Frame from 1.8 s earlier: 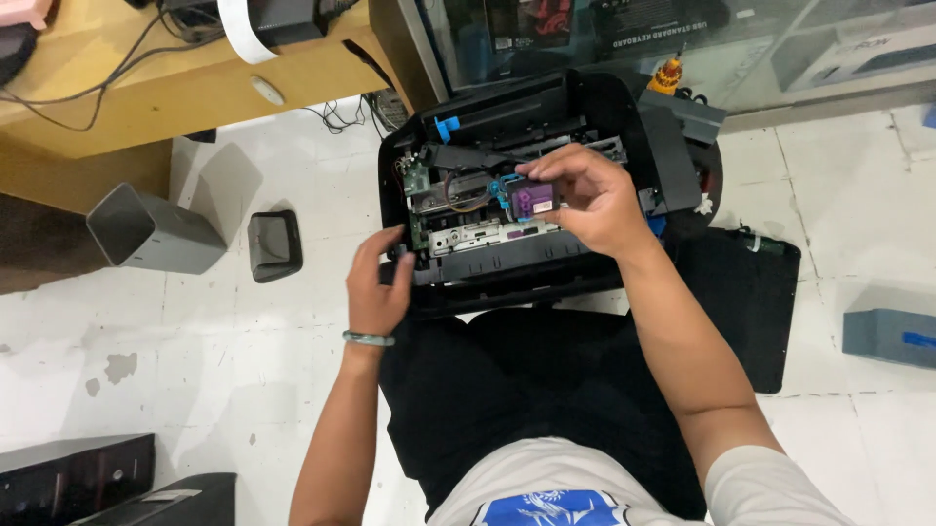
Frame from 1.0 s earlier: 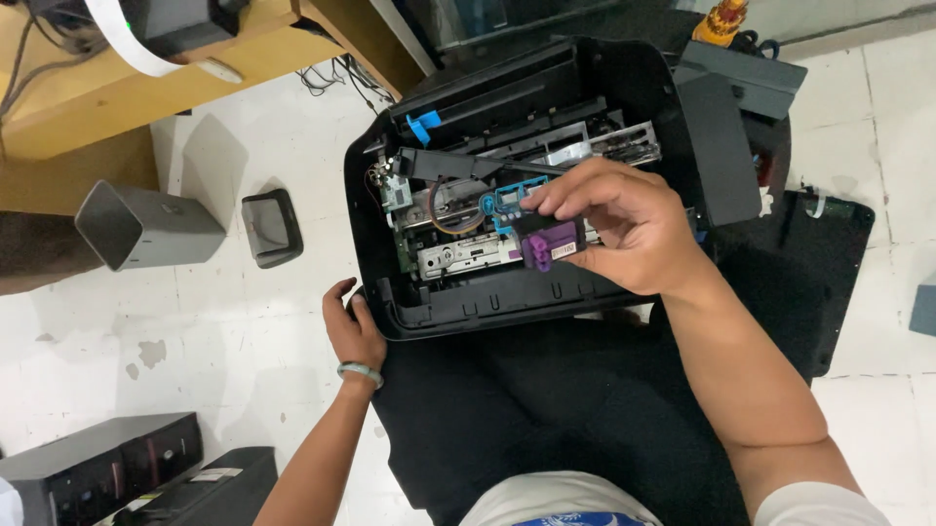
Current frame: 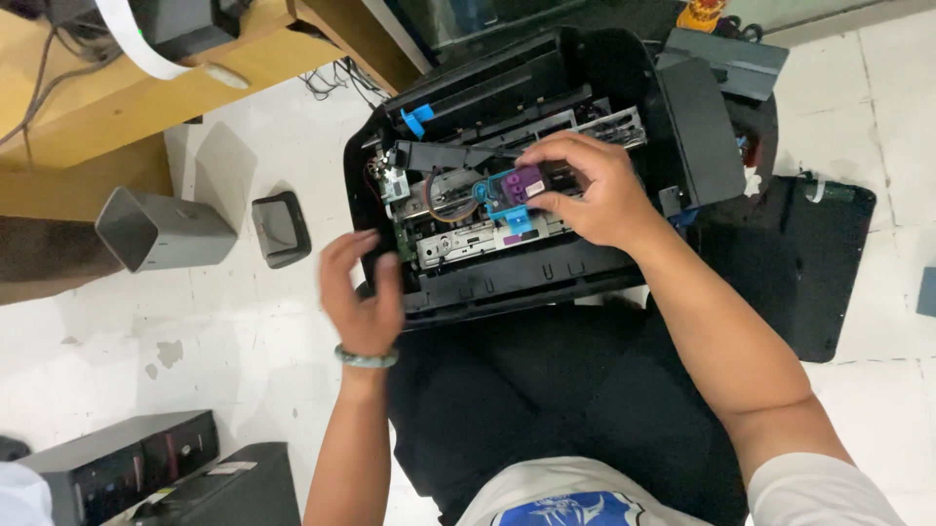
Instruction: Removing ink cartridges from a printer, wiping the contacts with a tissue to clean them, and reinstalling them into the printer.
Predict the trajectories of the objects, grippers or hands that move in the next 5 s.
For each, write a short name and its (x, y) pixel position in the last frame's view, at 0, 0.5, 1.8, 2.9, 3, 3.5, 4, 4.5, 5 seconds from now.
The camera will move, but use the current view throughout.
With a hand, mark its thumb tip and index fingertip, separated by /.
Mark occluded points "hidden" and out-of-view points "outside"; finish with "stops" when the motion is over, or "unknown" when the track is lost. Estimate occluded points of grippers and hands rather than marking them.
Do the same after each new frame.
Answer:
purple-topped ink cartridge: (524, 184) (527, 193) (520, 189) (527, 200) (527, 197) (530, 203) (518, 210) (518, 212) (532, 165)
left hand: (388, 251)/(373, 237) (519, 209)/(507, 169) (483, 203)/(497, 178) (530, 228)/(533, 219) (527, 224)/(531, 215) (504, 201)/(499, 180) (519, 225)/(502, 184) (518, 223)/(500, 188) (504, 212)/(485, 165)
right hand: (524, 196)/(526, 157) (536, 192)/(529, 173) (532, 211)/(537, 170) (537, 206)/(541, 186) (536, 206)/(539, 182) (519, 210)/(516, 177) (521, 216)/(512, 188) (525, 209)/(513, 178) (536, 190)/(539, 140)

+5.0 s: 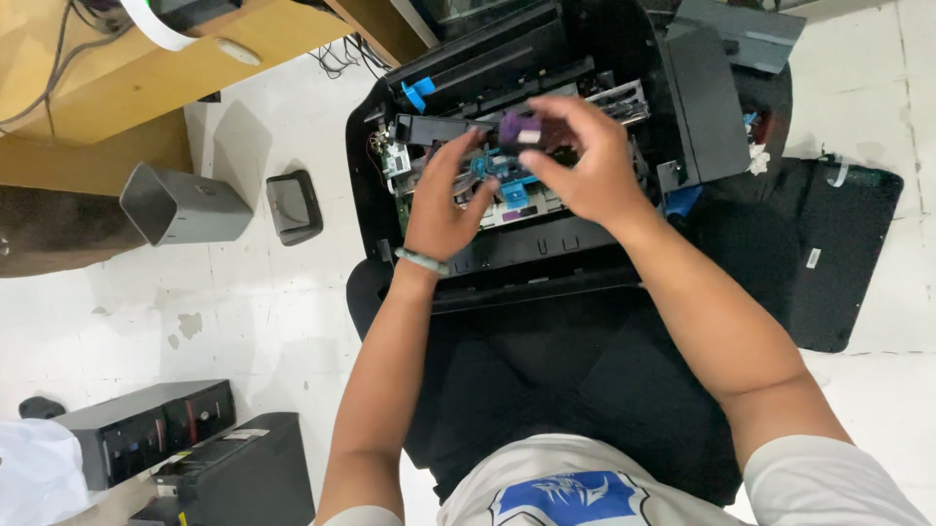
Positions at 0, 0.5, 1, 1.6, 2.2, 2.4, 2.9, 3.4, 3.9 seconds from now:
purple-topped ink cartridge: (521, 131) (560, 150) (524, 207) (525, 204) (513, 203) (514, 197) (515, 205) (529, 304) (551, 286)
left hand: (496, 181)/(477, 132) (489, 169)/(493, 126) (492, 175)/(460, 161) (492, 164)/(490, 188) (488, 162)/(498, 180) (489, 164)/(500, 184) (492, 158)/(500, 185) (486, 169)/(498, 184) (488, 247)/(487, 228)
right hand: (525, 157)/(528, 105) (563, 155)/(564, 128) (535, 229)/(523, 194) (530, 221)/(533, 185) (514, 226)/(524, 197) (520, 226)/(529, 197) (521, 225)/(528, 196) (543, 321)/(536, 295) (549, 293)/(548, 264)

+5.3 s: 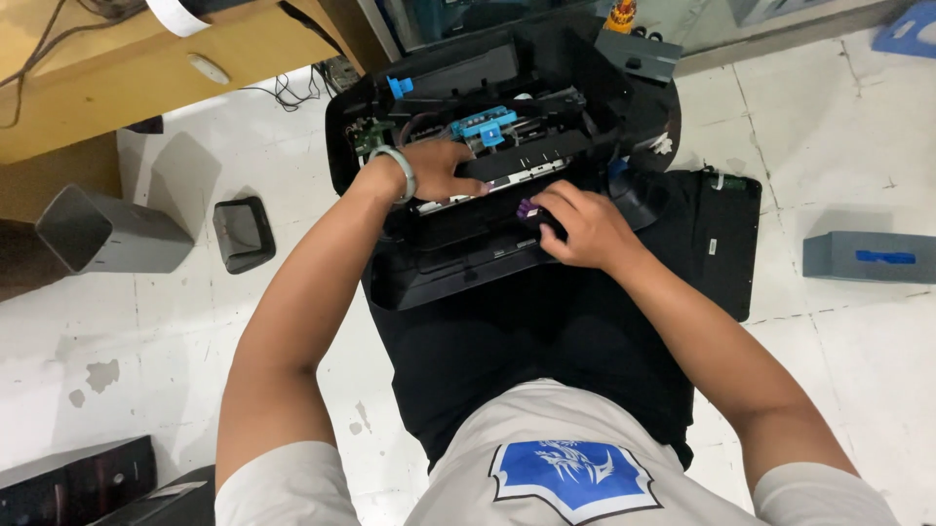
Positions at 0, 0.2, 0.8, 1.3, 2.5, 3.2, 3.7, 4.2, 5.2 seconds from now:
purple-topped ink cartridge: (532, 213) (529, 205) hidden hidden (496, 158) (502, 165) (497, 162) (498, 162) (500, 171)
black inkjet printer with top removed: (486, 158) (488, 158) (497, 183) (495, 185) (496, 183) (511, 165) stops
left hand: (490, 194)/(471, 175) (490, 188)/(469, 178) (494, 167)/(468, 181) (496, 173)/(470, 187) (510, 201)/(480, 204) (484, 172)/(475, 168) (478, 132)/(467, 151) (484, 162)/(475, 144) (489, 164)/(475, 145)
right hand: (541, 224)/(534, 200) (532, 212)/(526, 189) (503, 185)/(512, 159) (494, 184)/(505, 171) (495, 192)/(505, 160) (500, 194)/(504, 159) (504, 194)/(511, 156) (501, 196)/(510, 163) (503, 190)/(511, 165)

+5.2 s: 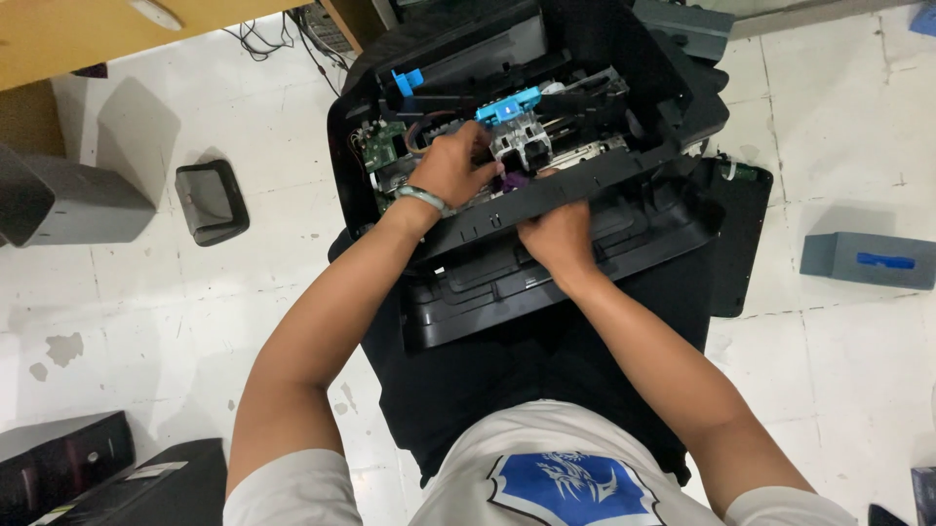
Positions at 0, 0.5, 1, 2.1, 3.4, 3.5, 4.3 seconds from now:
purple-topped ink cartridge: (513, 180) (518, 169) (518, 170) (512, 169) (514, 159) (512, 156) (499, 157)
black inkjet printer with top removed: (524, 164) (522, 160) (518, 158) (514, 156) (514, 159) (515, 158) (504, 149)
left hand: (499, 166)/(484, 141) (491, 146)/(479, 141) (499, 159)/(484, 144) (495, 154)/(485, 142) (499, 152)/(493, 146) (499, 152)/(494, 147) (488, 157)/(484, 148)
right hand: (516, 201)/(527, 174) (518, 196)/(526, 177) (514, 202)/(527, 170) (507, 195)/(519, 174) (515, 182)/(529, 177) (518, 174)/(531, 172) (500, 179)/(522, 178)

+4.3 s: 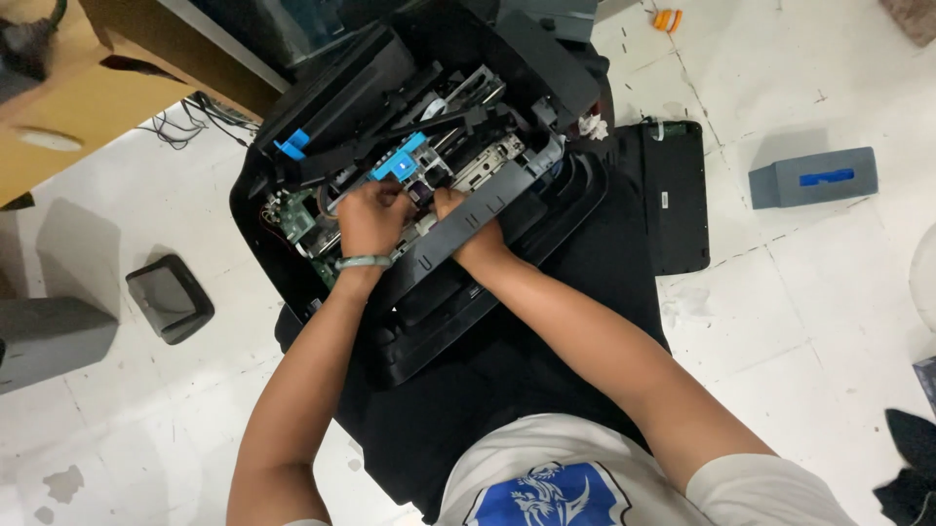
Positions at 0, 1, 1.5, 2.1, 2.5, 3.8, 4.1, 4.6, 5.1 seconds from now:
purple-topped ink cartridge: (418, 191) (407, 210) hidden hidden hidden hidden hidden hidden hidden
black inkjet printer with top removed: (418, 184) (405, 200) (403, 202) (395, 199) (399, 203) (408, 194) (408, 194) (405, 198) (398, 198)
left hand: (404, 197)/(399, 188) (393, 216)/(388, 212) (397, 219)/(391, 211) (405, 231)/(389, 215) (409, 229)/(392, 219) (415, 223)/(395, 224) (416, 226)/(395, 228) (410, 216)/(394, 224) (401, 217)/(386, 218)
right hand: (426, 212)/(447, 205) (420, 216)/(431, 215) (423, 212)/(435, 213) (423, 213)/(436, 217) (424, 211)/(438, 217) (416, 227)/(436, 223) (408, 221)/(439, 212) (423, 206)/(444, 201) (416, 205)/(440, 201)

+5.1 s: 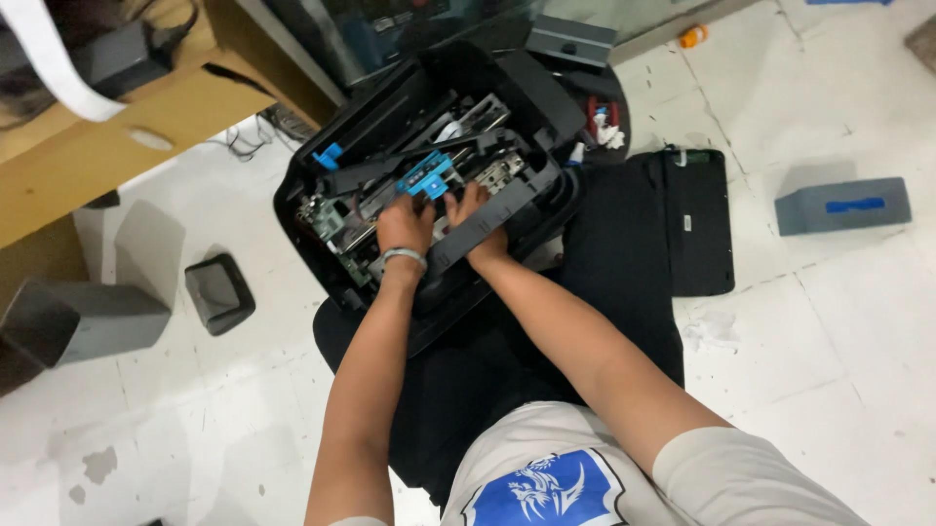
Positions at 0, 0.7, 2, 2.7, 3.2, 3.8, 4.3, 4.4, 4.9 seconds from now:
black inkjet printer with top removed: (430, 190) (432, 191) (429, 203) (424, 215) (427, 215) (431, 210) (416, 198) (411, 196) (406, 198)
left hand: (431, 207)/(418, 208) (430, 209)/(419, 210) (400, 202)/(391, 200) (392, 198)/(383, 196) (391, 195)/(386, 191) (393, 198)/(386, 191) (404, 198)/(390, 191) (398, 203)/(383, 192) (402, 280)/(407, 259)
right hand: (445, 196)/(467, 195) (472, 327)/(467, 283) (486, 263)/(486, 265) (473, 287)/(473, 288) (489, 309)/(482, 298) (487, 290)/(490, 282) (460, 169)/(452, 168) (459, 173)/(453, 168) (481, 253)/(469, 224)

